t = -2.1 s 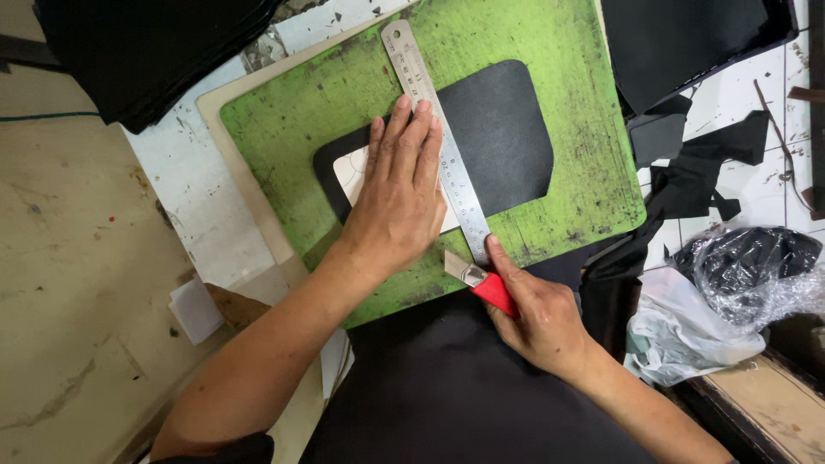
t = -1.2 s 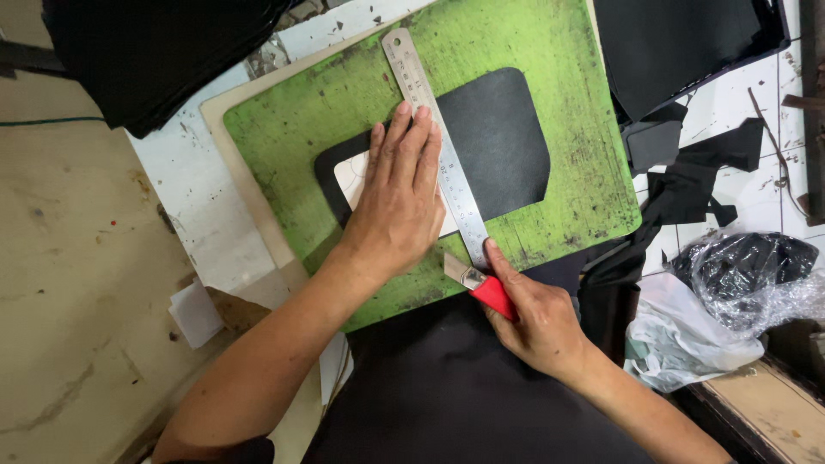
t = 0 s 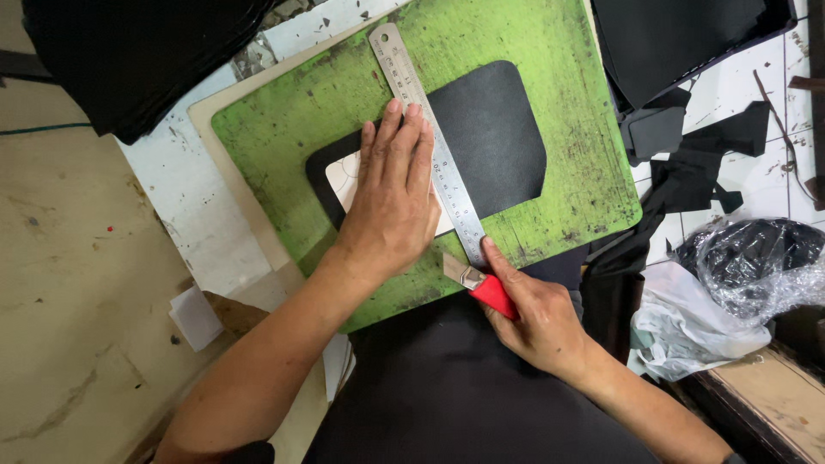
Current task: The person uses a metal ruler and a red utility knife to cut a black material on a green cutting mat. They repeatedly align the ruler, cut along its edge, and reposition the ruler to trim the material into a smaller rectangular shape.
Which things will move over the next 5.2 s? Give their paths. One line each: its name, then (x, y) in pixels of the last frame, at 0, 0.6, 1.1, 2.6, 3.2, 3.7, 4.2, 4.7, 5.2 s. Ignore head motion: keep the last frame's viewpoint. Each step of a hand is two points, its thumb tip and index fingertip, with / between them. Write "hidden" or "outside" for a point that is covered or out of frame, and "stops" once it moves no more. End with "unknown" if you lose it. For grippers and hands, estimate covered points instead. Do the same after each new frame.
metal ruler: (434, 151) (436, 151) (435, 153) (436, 152) (447, 187) (449, 188) (446, 188) (451, 178) (451, 191)
red utility knife: (487, 290) (487, 289) (484, 289) (485, 289) (525, 277) (470, 172) (453, 152) (514, 275) (455, 141)
left hand: (425, 180)/(429, 126) (425, 180)/(430, 126) (426, 182)/(428, 127) (439, 182)/(431, 128) (461, 215)/(424, 127) (459, 216)/(424, 133) (454, 214)/(423, 134) (472, 215)/(427, 130) (463, 211)/(425, 133)
right hand: (481, 295)/(478, 239) (481, 294)/(478, 237) (480, 296)/(477, 240) (478, 294)/(474, 236) (509, 291)/(518, 232) (488, 233)/(479, 166) (458, 223)/(456, 149) (545, 357)/(524, 286) (455, 222)/(467, 134)

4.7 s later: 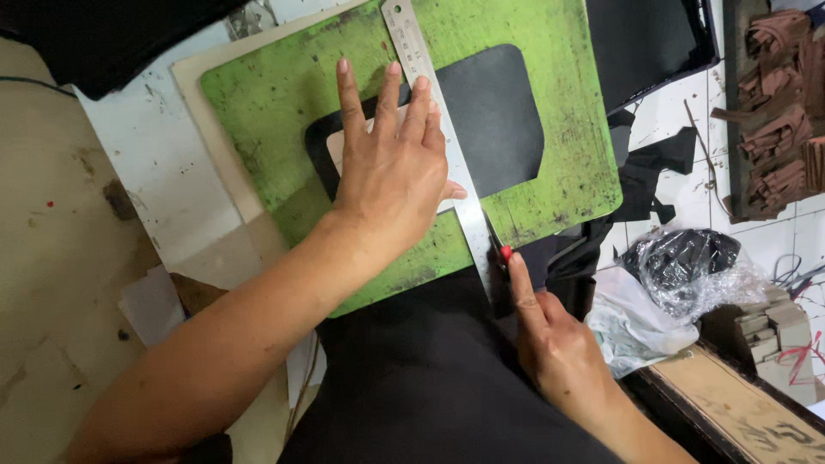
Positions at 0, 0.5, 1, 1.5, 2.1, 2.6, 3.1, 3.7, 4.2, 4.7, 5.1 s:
metal ruler: (452, 155) (451, 168) (448, 158) (451, 164) (451, 160) (453, 170) stops
red utility knife: (505, 255) (468, 110) (484, 192) (518, 161) (492, 216) (481, 118) (485, 185) (576, 84) outside (682, 130) (604, 144)
black leather offcut: hidden hidden hidden hidden hidden hidden hidden (488, 117) (719, 79) (657, 37) (657, 37)
right hand: (534, 334)/(517, 263) (459, 195)/(483, 101) (507, 268)/(494, 195) (537, 248)/(536, 167) (523, 302)/(501, 222) (502, 197)/(485, 109) (502, 262)/(490, 186) (527, 136)/(554, 112) (753, 108)/(790, 111) (571, 125)/(565, 127) (588, 159)/(601, 154)

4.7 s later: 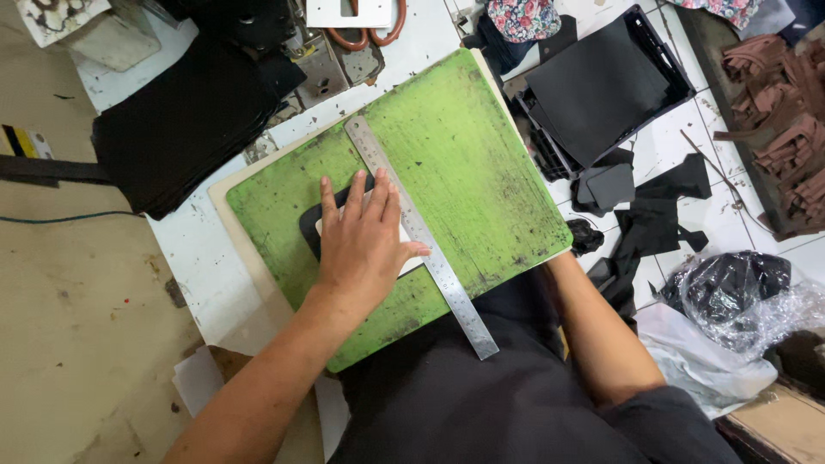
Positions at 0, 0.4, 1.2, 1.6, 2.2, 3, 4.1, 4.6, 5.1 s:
metal ruler: (420, 236) (418, 233) (455, 187) (536, 163) (531, 158) (524, 170) (590, 80) (490, 25) (507, 87)
red utility knife: (624, 167) (569, 188) (542, 297) (596, 269) (590, 261) (580, 253) (623, 163) (539, 62) (573, 121)
green cutting mat: (400, 209) (400, 209) (400, 209) (400, 209) (400, 209) (401, 213) (421, 236) (411, 228) (389, 218)
white square template card: (370, 237) (370, 237) (376, 234) (376, 230) (378, 229) (422, 246) stops
left hand: (432, 251)/(394, 191) (429, 251)/(394, 195) (431, 254)/(384, 185) (426, 253)/(388, 194) (410, 250)/(389, 203) (277, 186)/(270, 160) (303, 322)/(286, 290) (369, 382)/(354, 353) (400, 324)/(373, 285)
right hand: (539, 176)/(536, 178) (557, 203)/(568, 197) (506, 301)/(527, 276) (535, 269)/(566, 229) (533, 266)/(558, 249) (528, 274)/(542, 281) (539, 178)/(563, 183) (480, 98)/(494, 100) (516, 164)/(549, 166)

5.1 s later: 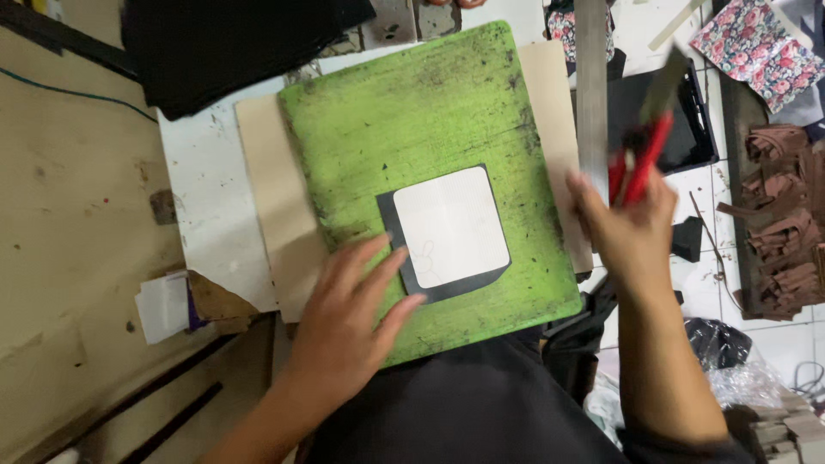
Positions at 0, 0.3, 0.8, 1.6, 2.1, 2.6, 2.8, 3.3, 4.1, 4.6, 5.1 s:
metal ruler: (592, 90) (542, 222) (537, 226) (531, 221) (485, 235) (485, 226) stops
red utility knife: (648, 144) (601, 314) (582, 336) (571, 353) (534, 356) (527, 349) (528, 349) (525, 350) (521, 348) (513, 344) (511, 343)
left hand: (419, 300)/(403, 253) (482, 261)/(478, 208) (482, 256)/(476, 204) (482, 259)/(475, 205) (480, 263)/(463, 195) (482, 264)/(474, 191) stops
right hand: (573, 172)/(607, 183) (552, 327)/(564, 329) (549, 339)/(580, 336) (538, 341)/(564, 320) (508, 349)/(529, 313) (506, 344)/(529, 325) (508, 346)/(529, 315) (506, 353)/(526, 311) stops

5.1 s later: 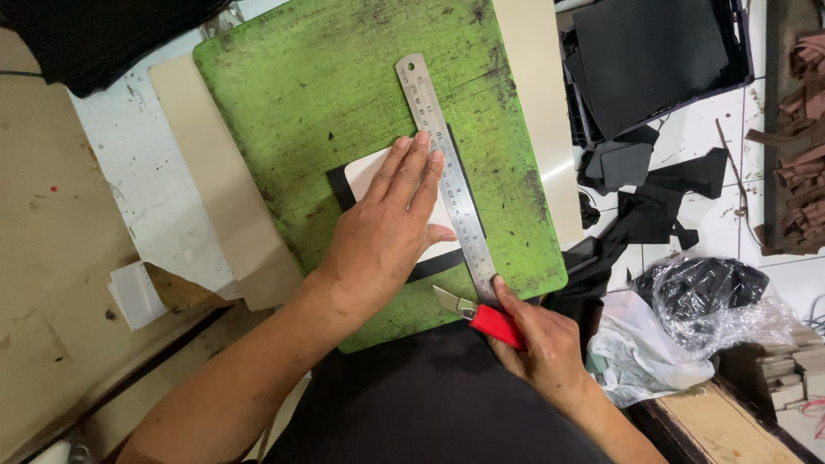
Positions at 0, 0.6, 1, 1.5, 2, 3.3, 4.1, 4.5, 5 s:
metal ruler: (455, 192) (459, 199) (461, 205) (462, 209) (463, 200) (460, 210) stops
red utility knife: (490, 321) (519, 307) (499, 202) (470, 172) (517, 300) (533, 258) (514, 288) (509, 198) (473, 188)
left hand: (453, 238)/(438, 158) (473, 242)/(439, 155) (472, 239)/(443, 154) (455, 210)/(446, 155) (479, 241)/(439, 159) (477, 240)/(437, 159) (483, 241)/(441, 159) (476, 239)/(440, 154) (458, 213)/(441, 161)
right hand: (485, 326)/(501, 285) (516, 315)/(516, 281) (509, 261)/(515, 206) (493, 240)/(485, 171) (547, 390)/(532, 316) (544, 339)/(544, 267) (543, 383)/(528, 299) (528, 273)/(526, 204) (506, 266)/(481, 188)

